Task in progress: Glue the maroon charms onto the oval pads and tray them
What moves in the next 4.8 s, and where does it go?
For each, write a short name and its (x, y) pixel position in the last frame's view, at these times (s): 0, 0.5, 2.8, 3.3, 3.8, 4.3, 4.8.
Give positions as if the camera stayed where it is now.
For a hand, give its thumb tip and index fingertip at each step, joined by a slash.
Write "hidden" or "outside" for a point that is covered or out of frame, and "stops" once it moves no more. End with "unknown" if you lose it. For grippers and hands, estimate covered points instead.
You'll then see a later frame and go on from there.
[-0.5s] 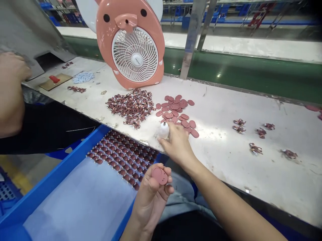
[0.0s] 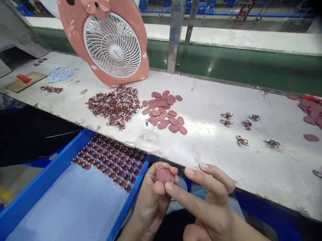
maroon oval pad: (165, 176) (195, 189) hidden (199, 178) (201, 183) (216, 187) (216, 190)
maroon and white charm: (226, 123) (226, 123) (226, 123) (227, 121) (229, 122) (236, 177) (229, 188)
maroon and white charm: (181, 60) (181, 60) (239, 87) (242, 96) (246, 106) (251, 119) (251, 119)
left hand: (160, 187)/(165, 170) (195, 208)/(191, 180) unknown
right hand: outside/(169, 189) (205, 196)/(208, 212) (234, 83)/(235, 81) (229, 122)/(226, 125) (231, 124)/(224, 124) (238, 184)/(233, 181) (236, 195)/(233, 199)

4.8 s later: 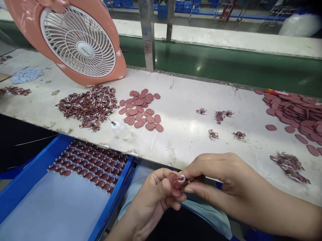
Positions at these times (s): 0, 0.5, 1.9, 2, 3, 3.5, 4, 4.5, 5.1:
maroon oval pad: (175, 184) (176, 186) (168, 184) (168, 183) (169, 188) (170, 186) (168, 190) (156, 213) (153, 188)
maroon and white charm: (182, 181) (181, 185) (174, 187) (174, 187) (174, 193) (174, 184) (173, 188) (174, 226) (161, 191)
left hand: (168, 179)/(174, 188) (170, 180)/(174, 193) (164, 177)/(171, 183) (166, 178)/(171, 183) (163, 184)/(170, 187) (167, 180)/(170, 185) (162, 183)/(168, 189) (159, 236)/(158, 200) (142, 182)/(159, 190)
right hand: (189, 187)/(181, 191) (190, 188)/(188, 201) (178, 188)/(173, 195) (177, 188)/(171, 193) (180, 193)/(175, 202) (183, 189)/(174, 196) (179, 194)/(171, 197) (197, 227)/(178, 205) (164, 201)/(153, 188)

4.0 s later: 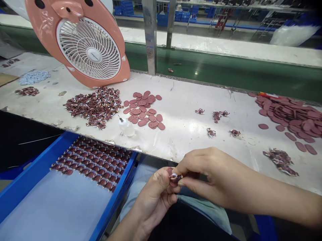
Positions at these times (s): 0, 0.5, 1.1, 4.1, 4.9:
clear glue bottle: (127, 128) (127, 128) (127, 128) (127, 128) (176, 157)
maroon oval pad: (172, 177) (163, 193) (159, 177) hidden hidden
maroon and white charm: (176, 177) (175, 205) (162, 179) hidden hidden
left hand: (167, 170)/(172, 177) (166, 209)/(164, 183) (149, 170)/(163, 179) (103, 159)/(91, 151) (186, 170)/(177, 150)
right hand: (182, 179)/(175, 182) (199, 204)/(182, 182) (169, 185)/(160, 173) (231, 83)/(233, 82) (188, 151)/(167, 153)

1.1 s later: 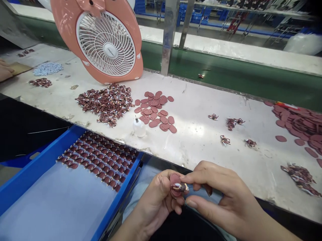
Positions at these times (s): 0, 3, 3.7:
clear glue bottle: (139, 129) (139, 129) (191, 164)
left hand: (166, 177)/(178, 187) (112, 158)/(102, 149) (206, 181)/(193, 157)
right hand: (189, 196)/(181, 182) (246, 89)/(248, 88) (207, 159)/(180, 157)

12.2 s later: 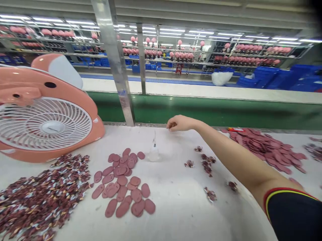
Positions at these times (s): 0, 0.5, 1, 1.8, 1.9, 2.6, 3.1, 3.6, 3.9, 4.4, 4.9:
maroon and white charm: (210, 195) (206, 187) outside outside outside outside outside outside hidden hidden outside
right hand: (167, 129)/(167, 128) (206, 195)/(207, 190) outside unknown

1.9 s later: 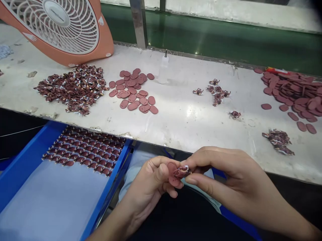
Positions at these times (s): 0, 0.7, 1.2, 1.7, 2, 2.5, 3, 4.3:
maroon oval pad: (173, 174) (174, 172) (174, 170) (173, 168) (172, 171) (173, 186) (169, 170) (168, 174)
maroon and white charm: (182, 171) (180, 173) (180, 170) (177, 172) (179, 185) (186, 196) (179, 181) (175, 178)
left hand: (166, 164)/(172, 182) (168, 159)/(179, 173) (171, 157)/(180, 171) (167, 155)/(177, 169) (168, 165)/(177, 170) (175, 201)/(175, 180) (163, 164)/(175, 170) (160, 164)/(175, 173)
right hand: (188, 177)/(182, 175) (189, 179)/(186, 183) (187, 174)/(183, 177) (186, 177)/(179, 179) (185, 186)/(180, 186) unknown

